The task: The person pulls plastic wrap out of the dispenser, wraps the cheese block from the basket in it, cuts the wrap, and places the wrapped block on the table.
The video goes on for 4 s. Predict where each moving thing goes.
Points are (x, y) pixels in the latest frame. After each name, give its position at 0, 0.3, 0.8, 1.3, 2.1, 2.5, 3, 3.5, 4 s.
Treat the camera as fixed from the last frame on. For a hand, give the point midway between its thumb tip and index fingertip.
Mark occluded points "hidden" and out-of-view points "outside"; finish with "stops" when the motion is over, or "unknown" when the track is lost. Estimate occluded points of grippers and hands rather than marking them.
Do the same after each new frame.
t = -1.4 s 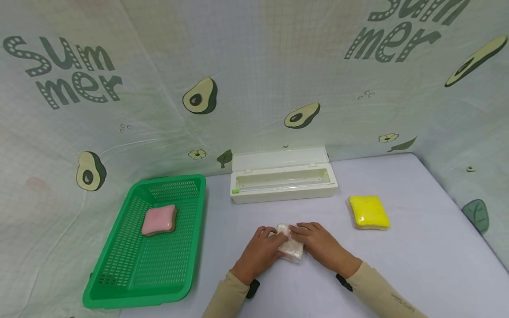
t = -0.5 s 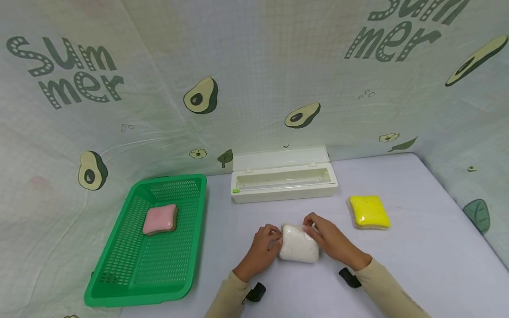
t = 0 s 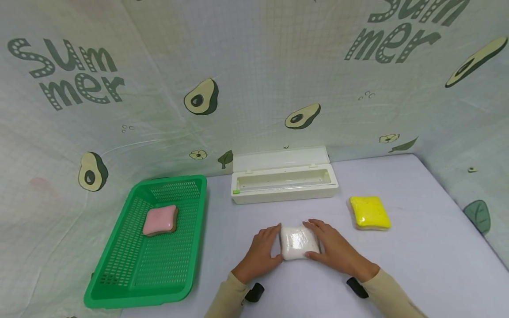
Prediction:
white wrapped cheese block: (299, 242) (305, 243) (338, 251) (376, 256) (397, 254) stops
left hand: (283, 243) (292, 247) (325, 255) (363, 260) (369, 256) (303, 214) (254, 190) stops
right hand: (307, 241) (315, 246) (350, 256) (389, 261) (412, 253) (365, 226) (320, 192) (313, 186) (316, 186)

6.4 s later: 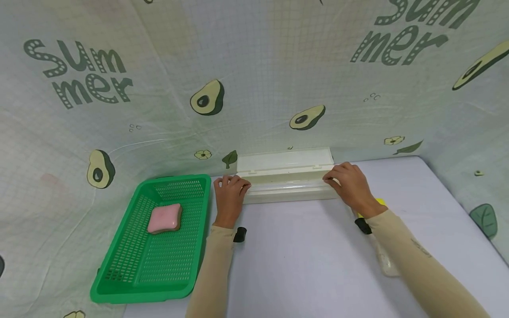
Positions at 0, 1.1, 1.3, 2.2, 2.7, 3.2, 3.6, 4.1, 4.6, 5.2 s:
left hand: (250, 186) (248, 185) (248, 185) (247, 182) (246, 182) (244, 180) (244, 179) (242, 177) (240, 174) (237, 170)
right hand: (330, 183) (333, 182) (334, 181) (337, 180) (339, 179) (340, 177) (342, 175) (344, 172) (347, 169) (350, 164)

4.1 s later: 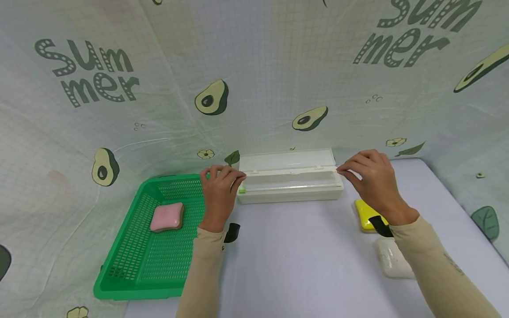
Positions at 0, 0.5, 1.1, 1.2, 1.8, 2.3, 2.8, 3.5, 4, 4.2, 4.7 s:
clear plastic wrap sheet: (291, 179) (291, 178) (291, 176) (291, 176) (292, 174) (293, 174) (293, 173) (295, 172) (296, 168) (296, 167) (295, 163)
left hand: (245, 176) (243, 173) (240, 169) (240, 168) (238, 164) (237, 161) (235, 160) (232, 156) (231, 150) (230, 148) (228, 141)
right hand: (346, 173) (349, 169) (352, 164) (353, 164) (356, 159) (360, 157) (363, 155) (369, 148) (372, 140) (373, 138) (375, 130)

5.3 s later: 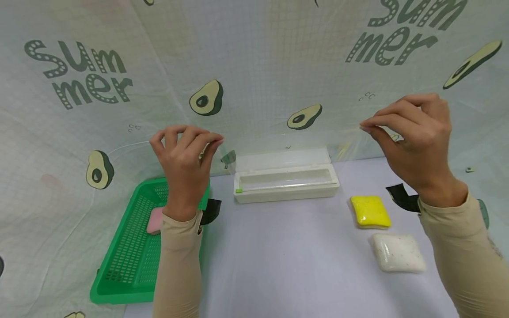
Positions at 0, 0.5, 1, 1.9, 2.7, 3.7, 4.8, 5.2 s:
clear plastic wrap sheet: (289, 159) (289, 161) (291, 180) (294, 237) (294, 245) stops
left hand: (219, 136) (216, 137) (222, 178) (245, 282) (256, 313) (213, 234) (174, 215) (173, 215)
right hand: (372, 120) (376, 125) (386, 170) (361, 289) (354, 307) (351, 299) stops

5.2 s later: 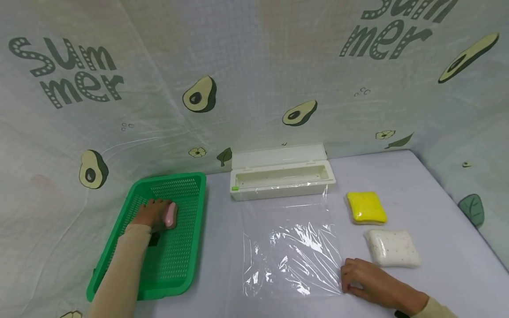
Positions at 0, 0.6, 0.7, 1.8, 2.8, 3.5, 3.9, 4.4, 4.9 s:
pink cheese block: (161, 216) (163, 207) (165, 204) (277, 243) (299, 264) (297, 264) (297, 264) (297, 264) (296, 254)
left hand: (169, 214) (166, 204) (166, 203) (282, 245) (312, 266) (273, 279) (260, 308) (255, 287) (257, 274)
right hand: (349, 299) (348, 300) (349, 300) (349, 300) (350, 301) (350, 301) (351, 301) (350, 281) (343, 264)

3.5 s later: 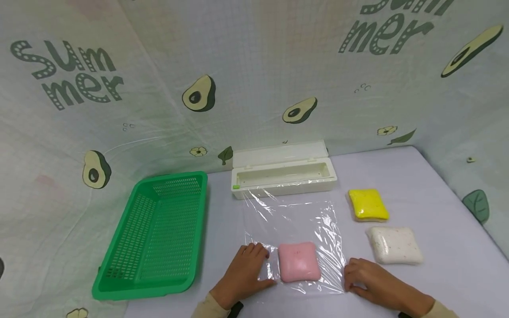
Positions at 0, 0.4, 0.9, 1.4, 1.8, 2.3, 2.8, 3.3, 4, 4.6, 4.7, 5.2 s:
pink cheese block: (299, 262) (299, 262) (299, 262) (297, 252) (297, 251) (297, 250) (298, 240) (292, 231) (290, 217) (290, 214) stops
clear plastic wrap sheet: (292, 239) (292, 240) (293, 236) (292, 232) (292, 231) (292, 229) (289, 220) (289, 214) (289, 210) stops
left hand: (275, 276) (261, 305) (256, 284) (258, 272) (262, 265) (291, 263) (292, 246) (287, 226) (288, 226) (289, 220) (290, 218) (240, 182)
right hand: (351, 298) (352, 299) (351, 279) (344, 262) (333, 258) (309, 256) (305, 237) (297, 231) (296, 222) (294, 217) stops

